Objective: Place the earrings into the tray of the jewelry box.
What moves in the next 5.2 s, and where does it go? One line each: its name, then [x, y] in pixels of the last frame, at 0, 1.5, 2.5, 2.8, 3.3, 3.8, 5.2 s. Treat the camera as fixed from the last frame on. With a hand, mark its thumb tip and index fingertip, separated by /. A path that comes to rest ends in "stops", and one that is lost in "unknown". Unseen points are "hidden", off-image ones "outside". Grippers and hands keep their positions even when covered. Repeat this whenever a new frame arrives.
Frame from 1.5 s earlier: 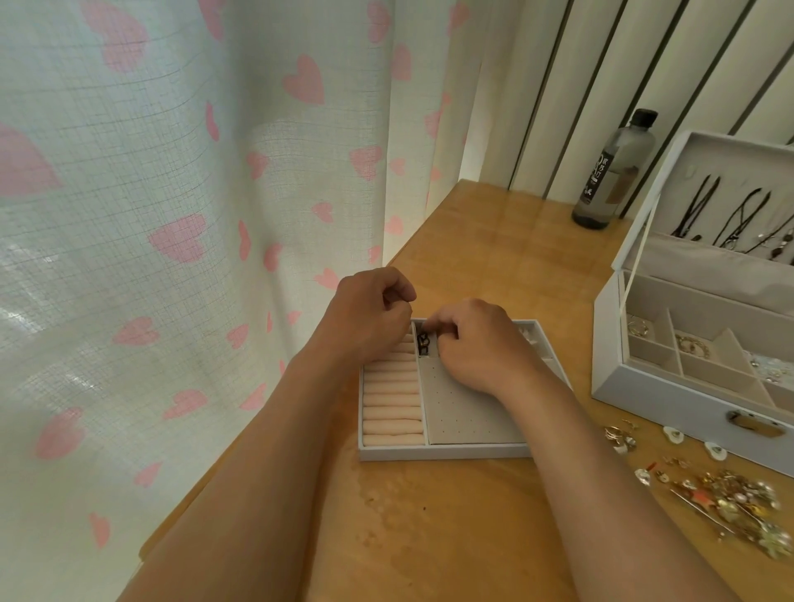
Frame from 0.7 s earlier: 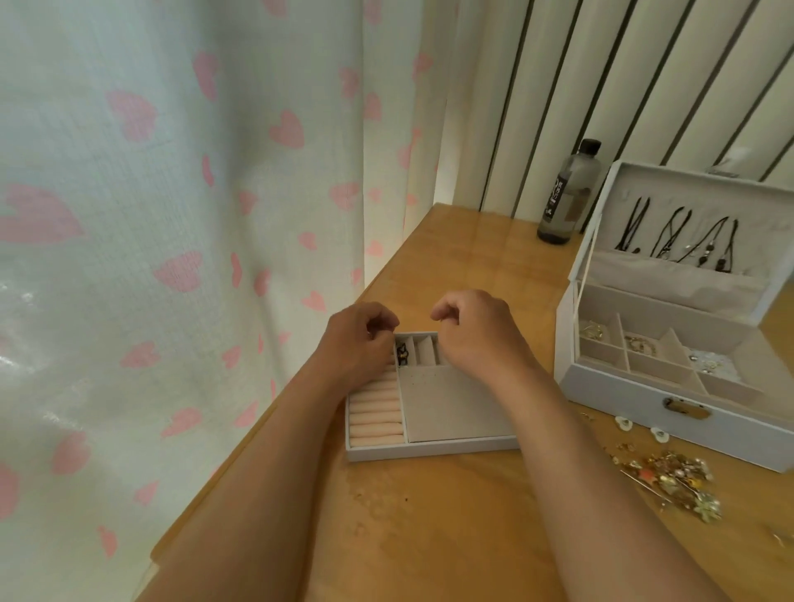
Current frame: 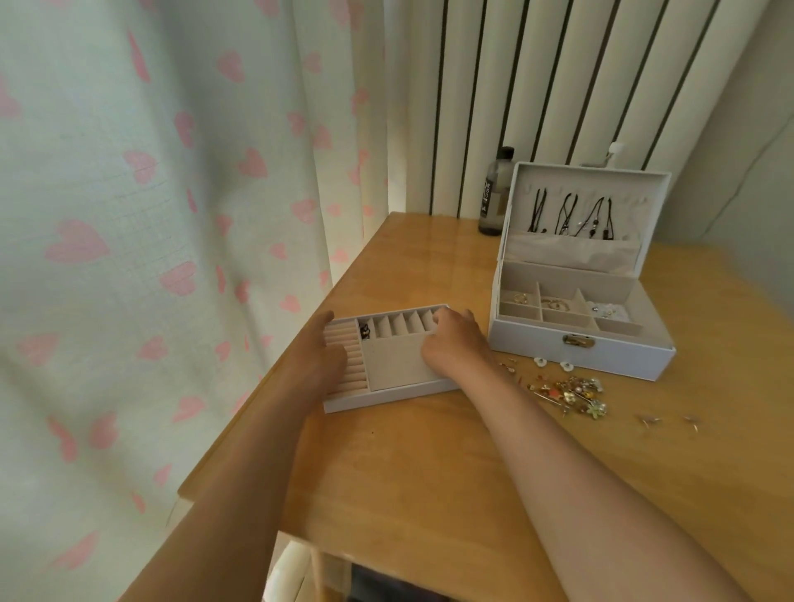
white jewelry tray: [391, 356] [591, 508] [620, 515] stops
perforated beige tray flap: [406, 360] [628, 536] [658, 546] stops
small gold dangling earring: [649, 422] [649, 422] [655, 424] [657, 425] [688, 397] [711, 406] [723, 412]
small gold dangling earring: [693, 425] [693, 425] [683, 415] [694, 406] [705, 394] [719, 405] [718, 411]
left hand: [330, 351]/[330, 311] [519, 451]/[527, 425] [654, 411]/[648, 414] [654, 397]/[651, 402] [682, 380]/[682, 374] [709, 393]/[715, 391] [705, 418]/[714, 404]
right hand: [440, 339]/[433, 326] [682, 499]/[662, 505] [692, 414]/[693, 426] [699, 411]/[702, 414] [707, 405]/[709, 402] [713, 409]/[714, 407] [715, 413]/[716, 408]

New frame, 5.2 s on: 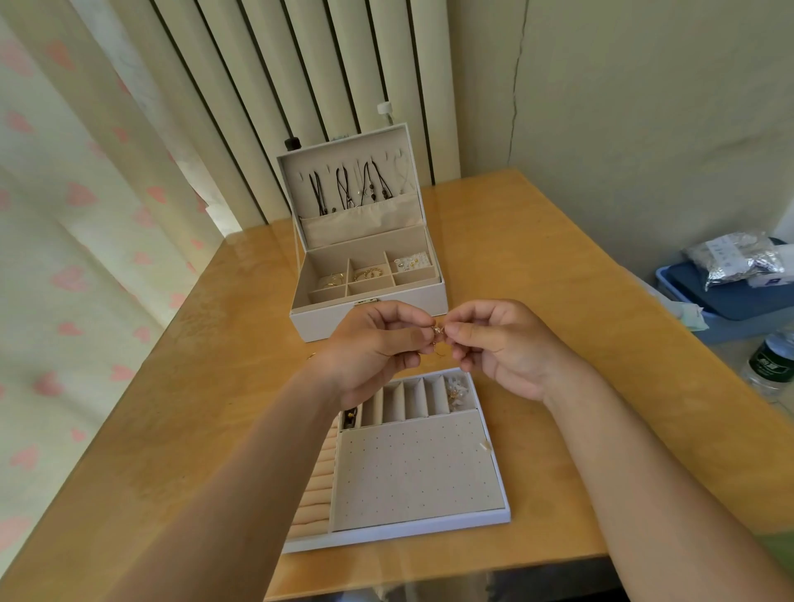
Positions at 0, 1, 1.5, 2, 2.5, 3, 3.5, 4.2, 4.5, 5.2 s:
small gold dangling earring: [435, 331] [433, 346] [423, 326] [430, 335] [436, 342] [437, 348] [433, 346] [478, 385] [491, 418] [489, 415]
small gold dangling earring: [442, 330] [443, 322] [444, 328] [445, 338] [440, 343] [440, 349] [436, 345] [482, 383] [499, 410] [496, 412]
left hand: [432, 341]/[433, 327] [431, 351]/[449, 335] [419, 325]/[421, 321] [421, 339]/[434, 325] [432, 348]/[432, 334] [429, 351]/[432, 336] [427, 345]/[427, 344] [457, 375]/[462, 379] [468, 429]/[470, 432] [455, 396]/[458, 410]
right hand: [443, 332]/[441, 329] [445, 319]/[442, 329] [441, 328]/[438, 330] [448, 339]/[450, 338] [441, 349]/[443, 345] [443, 351]/[442, 344] [439, 351]/[438, 344] [483, 368]/[485, 369] [511, 387]/[513, 389] [514, 383]/[512, 387]

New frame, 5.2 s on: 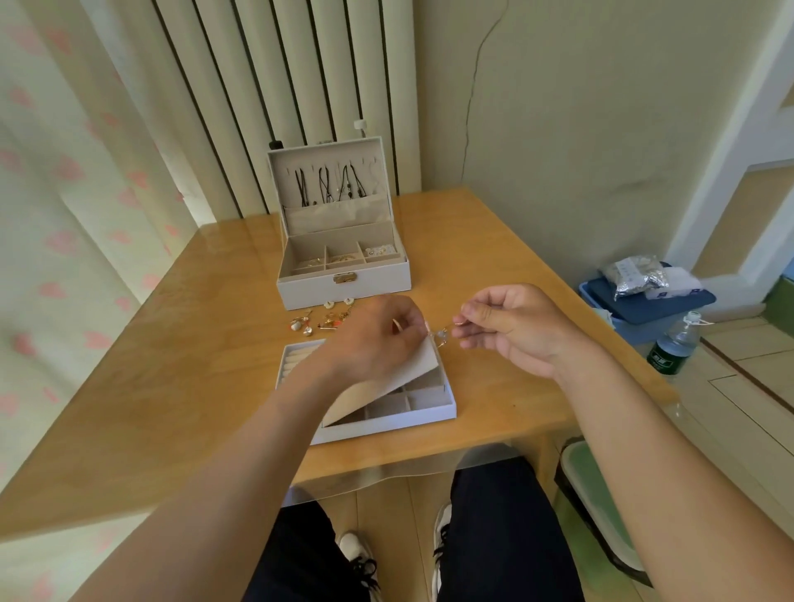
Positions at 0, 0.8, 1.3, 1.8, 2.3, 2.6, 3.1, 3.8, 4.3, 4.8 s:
perforated beige tray flap: [385, 375] [281, 358] [287, 355] [290, 353] [292, 353] [301, 353] [306, 353] [308, 353] [313, 352] [339, 352]
small gold dangling earring: [443, 334] [361, 369] [376, 368] stops
small gold dangling earring: [448, 330] [365, 363] [378, 365] [382, 366] stops
left hand: [419, 324]/[421, 334] [253, 316]/[252, 314] [268, 311]/[267, 310] [276, 305]/[275, 307] [280, 306]/[278, 308] [289, 316]/[294, 315] [295, 308]/[302, 310] [295, 310]/[303, 311] [303, 311]/[310, 312] [341, 317]/[343, 316]
right hand: [460, 312]/[459, 316] [371, 342]/[374, 344] [379, 351]/[377, 356] [387, 358]/[379, 359] [384, 357]/[372, 358] [385, 351]/[375, 354] [411, 341]/[389, 337] [384, 361]/[378, 369] [401, 350]/[384, 364] [437, 312]/[410, 317]

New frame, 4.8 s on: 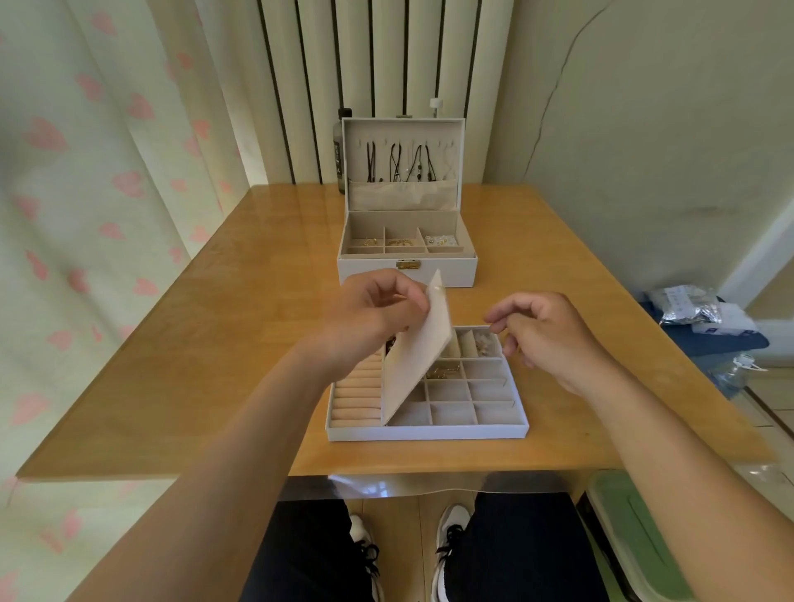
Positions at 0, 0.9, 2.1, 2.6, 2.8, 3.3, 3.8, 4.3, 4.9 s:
perforated beige tray flap: [416, 348] [458, 409] [452, 398] stops
white flower earring: hidden [427, 314] [427, 314] [427, 314] [427, 314] [426, 314] [434, 297] [438, 287] [439, 284]
left hand: [424, 310]/[426, 309] [483, 378]/[482, 380] [495, 388]/[471, 382] [397, 313]/[401, 312] [402, 300]/[408, 291] [403, 307]/[414, 301] [395, 288]/[405, 282] [396, 287]/[407, 278] [404, 298]/[408, 280]
right hand: [516, 320]/[487, 320] [493, 362]/[494, 359] [489, 355]/[497, 357] [453, 299]/[449, 302] [433, 304]/[422, 306] [429, 317]/[421, 311] [438, 293]/[432, 290] [441, 283]/[432, 283] [440, 281]/[433, 281]

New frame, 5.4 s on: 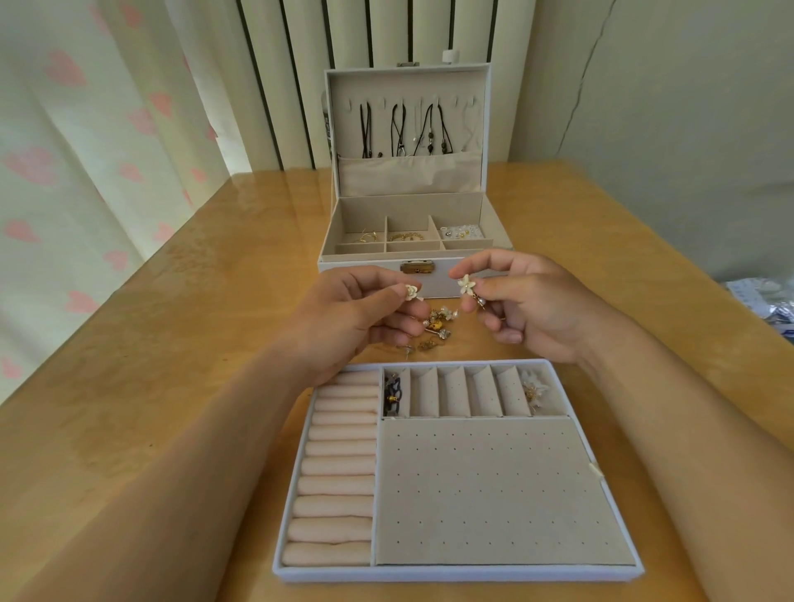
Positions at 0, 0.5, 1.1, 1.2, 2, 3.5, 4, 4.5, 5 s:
white flower earring: [468, 287] [466, 288] [437, 303] [437, 307] [451, 348] hidden hidden hidden hidden
white flower earring: [413, 293] [395, 314] hidden hidden hidden hidden [374, 284] [384, 287] [382, 286]
gold pearl drop earring: hidden hidden hidden hidden [445, 315] [458, 269] [449, 272] [439, 272] [448, 279]
left hand: [402, 294]/[419, 290] [387, 310]/[403, 309] [418, 299]/[429, 285] [425, 302]/[436, 304] [404, 307]/[410, 309] [401, 251]/[404, 257] [380, 277]/[396, 275] [435, 294]/[427, 294] [419, 283]/[422, 296]
right hand: [469, 287]/[451, 278] [464, 293]/[449, 292] [441, 304]/[418, 268] [438, 308]/[415, 269] [456, 312]/[449, 304] [465, 251]/[460, 262] [457, 258]/[450, 267] [444, 274]/[442, 263] [454, 278]/[439, 276]

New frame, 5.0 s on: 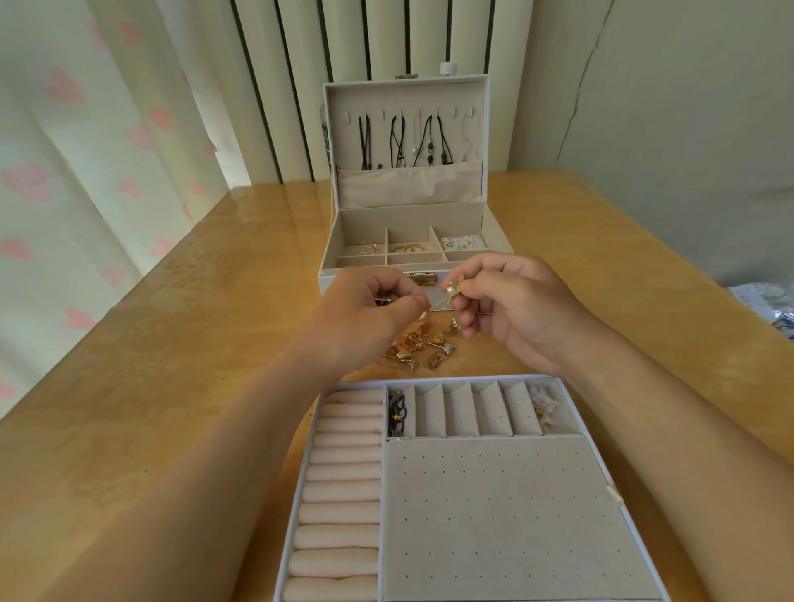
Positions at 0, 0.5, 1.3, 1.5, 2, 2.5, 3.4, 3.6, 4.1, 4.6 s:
white flower earring: [385, 300] [396, 305] [414, 311] [417, 308] [427, 314] [418, 320] hidden hidden hidden hidden
gold pearl drop earring: [452, 292] [455, 282] [456, 288] [454, 285] hidden hidden [444, 291] [446, 291] [443, 274] [459, 262]
left hand: [422, 296]/[426, 310] [418, 300]/[419, 314] [405, 289]/[410, 306] [402, 289]/[408, 307] [402, 288]/[403, 306] [403, 286]/[404, 299] [405, 306]/[407, 305] [393, 309]/[428, 310] [432, 300]/[438, 313] [425, 303]/[432, 304]
right hand: [458, 291]/[443, 289] [462, 282]/[446, 281] [454, 290]/[443, 287] [450, 280]/[444, 287] [454, 288]/[445, 288] [433, 321]/[417, 300] [446, 300]/[434, 283] [444, 302]/[437, 280] [442, 278]/[435, 266] [455, 270]/[444, 255]

